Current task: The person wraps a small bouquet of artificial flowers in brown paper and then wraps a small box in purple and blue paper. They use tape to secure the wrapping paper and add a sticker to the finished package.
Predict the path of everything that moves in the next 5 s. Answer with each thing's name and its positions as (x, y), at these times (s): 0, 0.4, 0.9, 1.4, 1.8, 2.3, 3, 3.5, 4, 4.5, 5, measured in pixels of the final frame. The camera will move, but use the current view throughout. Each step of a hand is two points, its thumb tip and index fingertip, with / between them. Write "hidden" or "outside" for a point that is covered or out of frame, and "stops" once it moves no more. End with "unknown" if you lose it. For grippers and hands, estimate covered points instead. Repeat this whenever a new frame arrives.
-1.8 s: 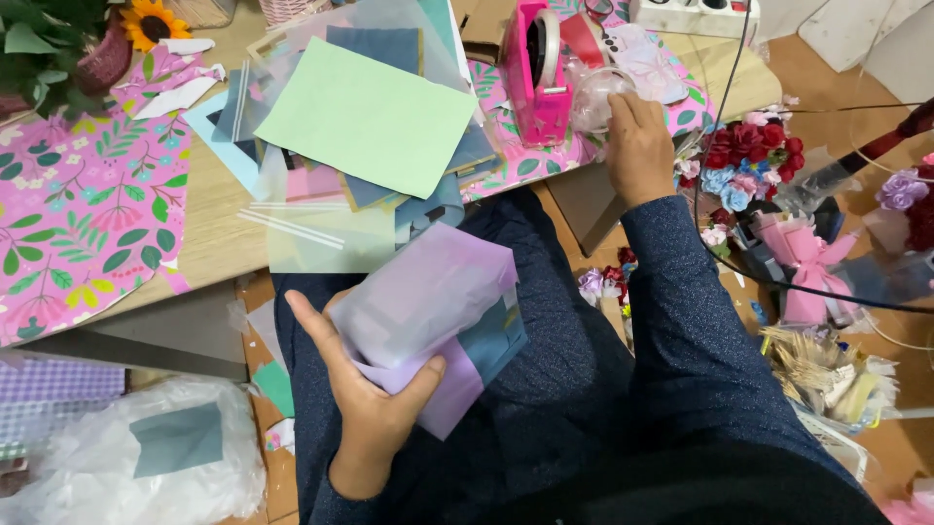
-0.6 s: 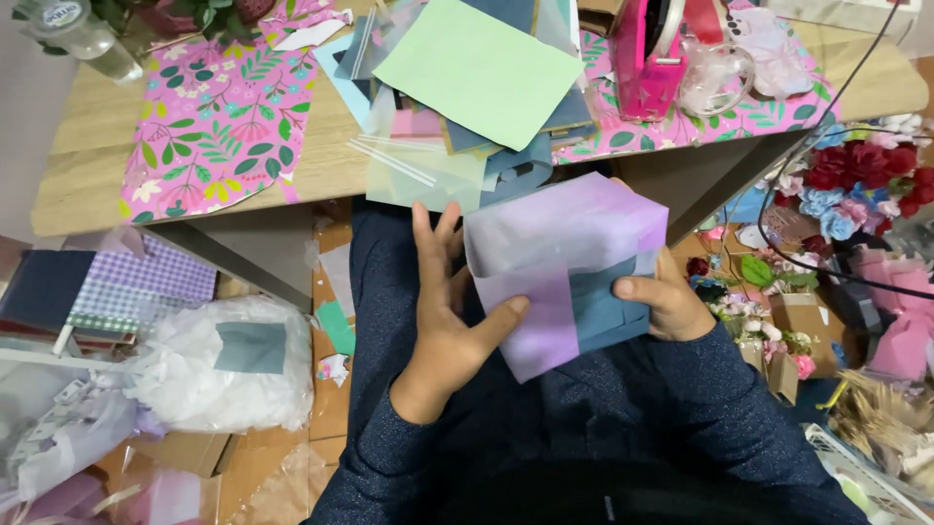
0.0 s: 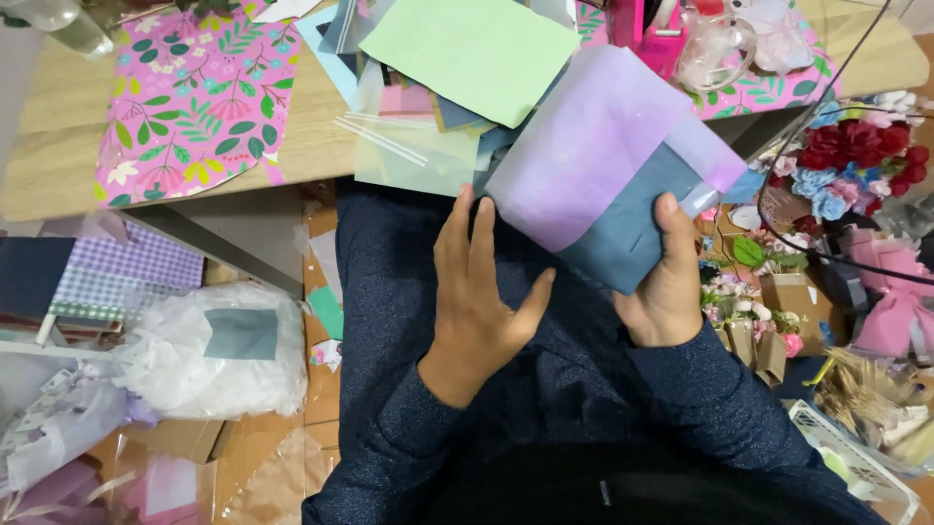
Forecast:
box wrapped in blue and purple paper: (620, 182) (572, 202) (558, 187) (552, 198) (562, 229) (558, 238) (566, 236) (571, 243) (523, 216) (474, 187) (462, 182)
translucent purple wrapping sheet with round sticker: (591, 149) (557, 165) (570, 143) (582, 161) (600, 200) (598, 195) (589, 181) (592, 189) (512, 169) (482, 155) (471, 155)
left hand: (552, 269)/(486, 200) (527, 252)/(514, 210) (595, 286)/(443, 214) (554, 275)/(448, 174) (564, 301)/(494, 197) (566, 304)/(520, 216) (562, 301)/(541, 229) (560, 308)/(548, 229) (533, 287)/(527, 234) (506, 267)/(511, 275) (496, 262)/(501, 267)
right hand: (663, 190)/(657, 156) (636, 209)/(586, 200) (626, 195)/(574, 190) (590, 273)/(723, 228) (605, 272)/(645, 247) (611, 280)/(625, 253) (666, 243)/(667, 238) (696, 227)/(694, 222) (602, 260)/(651, 220) (608, 234)/(625, 232) (587, 240)/(595, 230)

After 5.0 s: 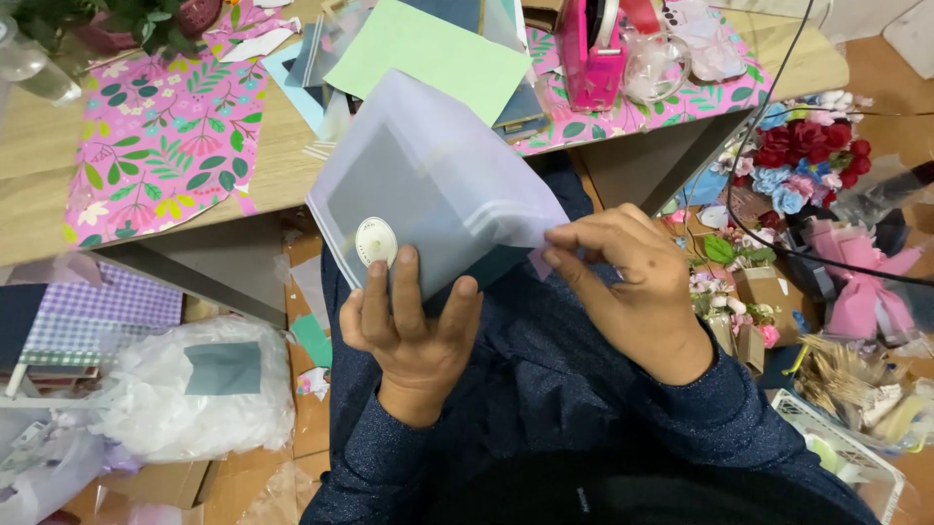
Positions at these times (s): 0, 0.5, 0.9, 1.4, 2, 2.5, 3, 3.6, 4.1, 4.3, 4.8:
box wrapped in blue and purple paper: (423, 204) (420, 201) (409, 205) (412, 196) (351, 164) (311, 155) (399, 161) (408, 221) (257, 366) (312, 326) (448, 286)
translucent purple wrapping sheet with round sticker: (430, 178) (428, 178) (413, 170) (418, 158) (360, 118) (315, 109) (420, 114) (389, 166) (222, 318) (278, 286) (450, 260)
left hand: (464, 277)/(464, 281) (474, 271)/(466, 268) (475, 263)/(398, 245) (478, 263)/(400, 250) (402, 214)/(315, 206) (342, 183)/(276, 179) (436, 225)/(355, 189) (427, 291)/(411, 223) (336, 419)/(288, 349) (374, 394)/(349, 317) (448, 339)/(515, 376)
right hand: (547, 250)/(553, 240) (554, 249)/(557, 250) (580, 232)/(580, 241) (605, 204)/(600, 216) (754, 84)/(747, 92) (643, 74)/(645, 68) (640, 83)/(670, 59) (466, 236)/(474, 177) (323, 321)/(315, 313) (362, 291)/(352, 271) (518, 284)/(493, 241)

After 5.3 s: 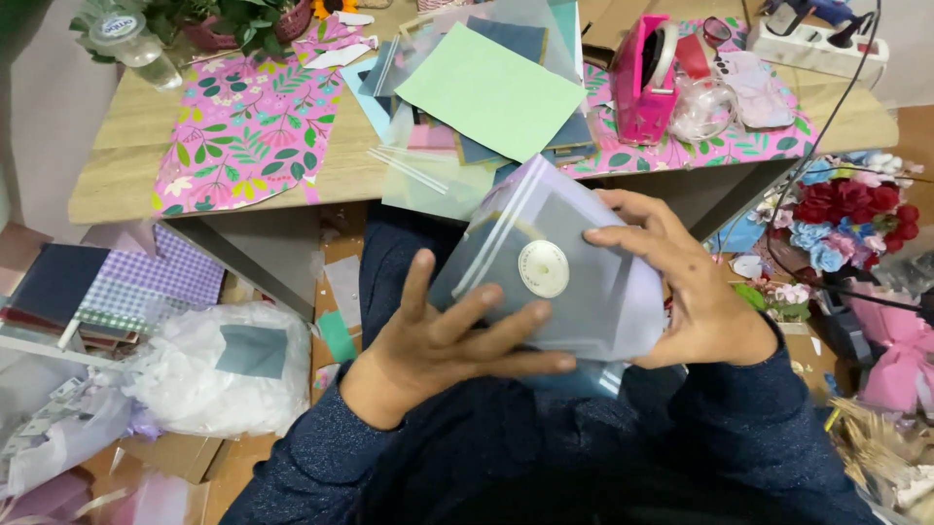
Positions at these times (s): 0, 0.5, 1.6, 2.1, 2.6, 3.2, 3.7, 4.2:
box wrapped in blue and purple paper: (552, 277) (552, 258) (473, 220) (458, 220) (542, 210) (556, 197) (574, 181) (585, 206)
translucent purple wrapping sheet with round sticker: (562, 262) (572, 240) (566, 270) (581, 254) (586, 289) (629, 247) (656, 218) (669, 261)
left hand: (574, 351)/(569, 363) (497, 324)/(436, 207) (488, 304)/(395, 232) (474, 293)/(411, 231) (536, 293)/(515, 254) (545, 304)/(540, 273) (527, 282)/(554, 273) (519, 316)/(494, 309)
right hand: (605, 357)/(591, 238) (585, 313)/(612, 219) (605, 286)/(613, 284) (580, 296)/(609, 270) (588, 287)/(634, 251) (637, 276)/(641, 258) (640, 274)/(629, 259) (787, 218)/(754, 220)

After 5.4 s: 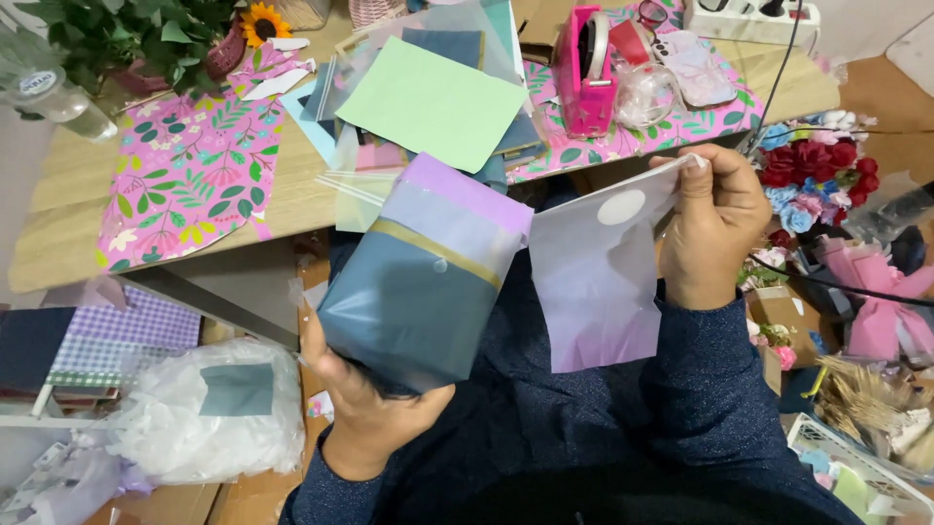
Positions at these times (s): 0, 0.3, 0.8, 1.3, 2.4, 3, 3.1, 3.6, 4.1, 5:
box wrapped in blue and purple paper: (423, 277) (434, 298) (183, 308) (167, 138) (190, 139) stops
translucent purple wrapping sheet with round sticker: (598, 274) (604, 252) (677, 227) (595, 253) (426, 257) (470, 244) (462, 253) (459, 252) (444, 232) (461, 243)
left hand: (447, 360)/(321, 365) (462, 383)/(338, 399) (250, 363)/(41, 412) (235, 175)/(102, 179) (474, 223)/(484, 235) (452, 244)/(457, 257) (445, 254)/(449, 251) (377, 232)/(389, 245) (357, 228)/(372, 232) (503, 291)/(504, 272)
right hand: (693, 153)/(689, 154) (699, 135)/(697, 137) (810, 109)/(802, 118) (669, 136)/(666, 132) (513, 264)/(516, 208) (638, 143)/(649, 143) (668, 111)/(683, 112) (634, 106)/(635, 97) (646, 96)/(647, 92) (519, 233)/(514, 224)

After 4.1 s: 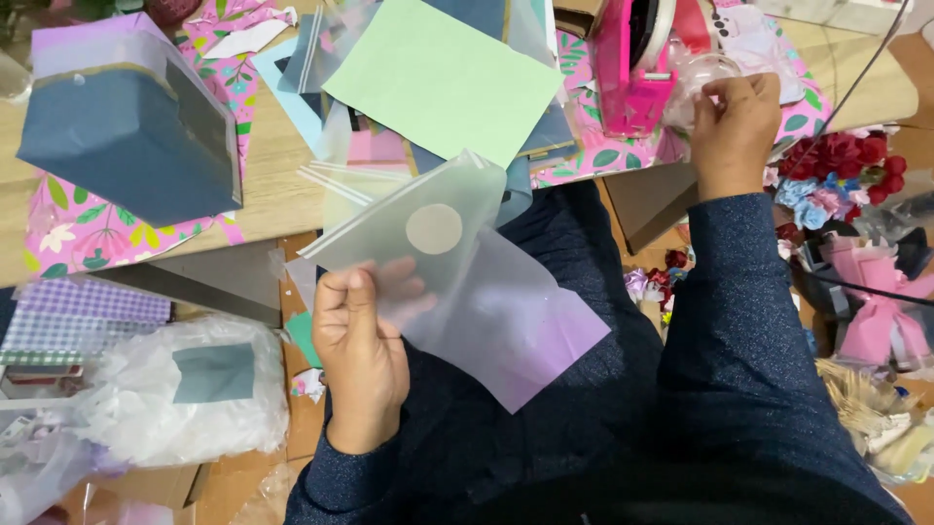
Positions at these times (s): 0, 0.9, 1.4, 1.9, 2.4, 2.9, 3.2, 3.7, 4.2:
translucent purple wrapping sheet with round sticker: (464, 280) (485, 298) (472, 306) (495, 297) (510, 345) (494, 309) (467, 297) (432, 311) (452, 295)
left hand: (355, 277)/(374, 277) (537, 367)/(533, 330) (504, 340)/(506, 322) (548, 326)/(523, 293) (536, 341)/(531, 328) (511, 327)/(515, 324) (503, 340)/(508, 317) (498, 357)/(501, 356) (495, 370)/(492, 351)
right hand: (703, 96)/(707, 91) (557, 288)/(556, 283) (572, 320)/(569, 314) (581, 325)/(583, 326) (580, 339)/(573, 343) (603, 317)/(595, 327) (576, 364)/(589, 284) (561, 353)/(593, 331) (585, 325)/(581, 327)

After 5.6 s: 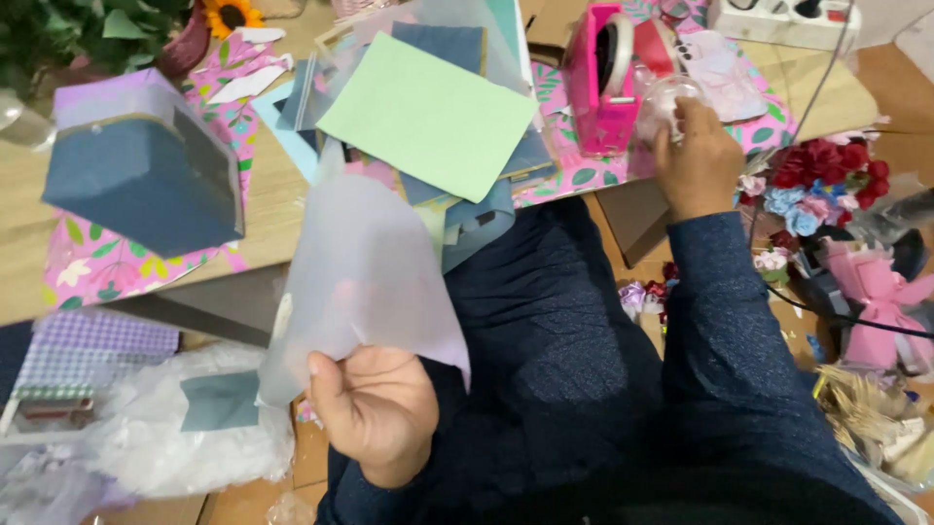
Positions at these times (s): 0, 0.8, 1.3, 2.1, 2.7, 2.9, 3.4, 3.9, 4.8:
translucent purple wrapping sheet with round sticker: (362, 277) (369, 321) (436, 323) (527, 330) (523, 360) (516, 364) (540, 331) (554, 352) (584, 428)
left hand: (309, 362)/(306, 324) (341, 407)/(325, 352) (389, 403)/(401, 345) (491, 409)/(503, 337) (477, 371)/(499, 345) (474, 356)/(496, 332) (512, 344)/(531, 315) (521, 361)/(544, 334) (570, 382)/(575, 370)
right hand: (669, 123)/(677, 104) (483, 456)/(533, 325) (524, 395)/(487, 377) (643, 310)/(570, 250) (557, 346)/(551, 297) (567, 322)/(660, 241) (517, 365)/(544, 322) (558, 355)/(583, 320) (587, 383)/(587, 291)

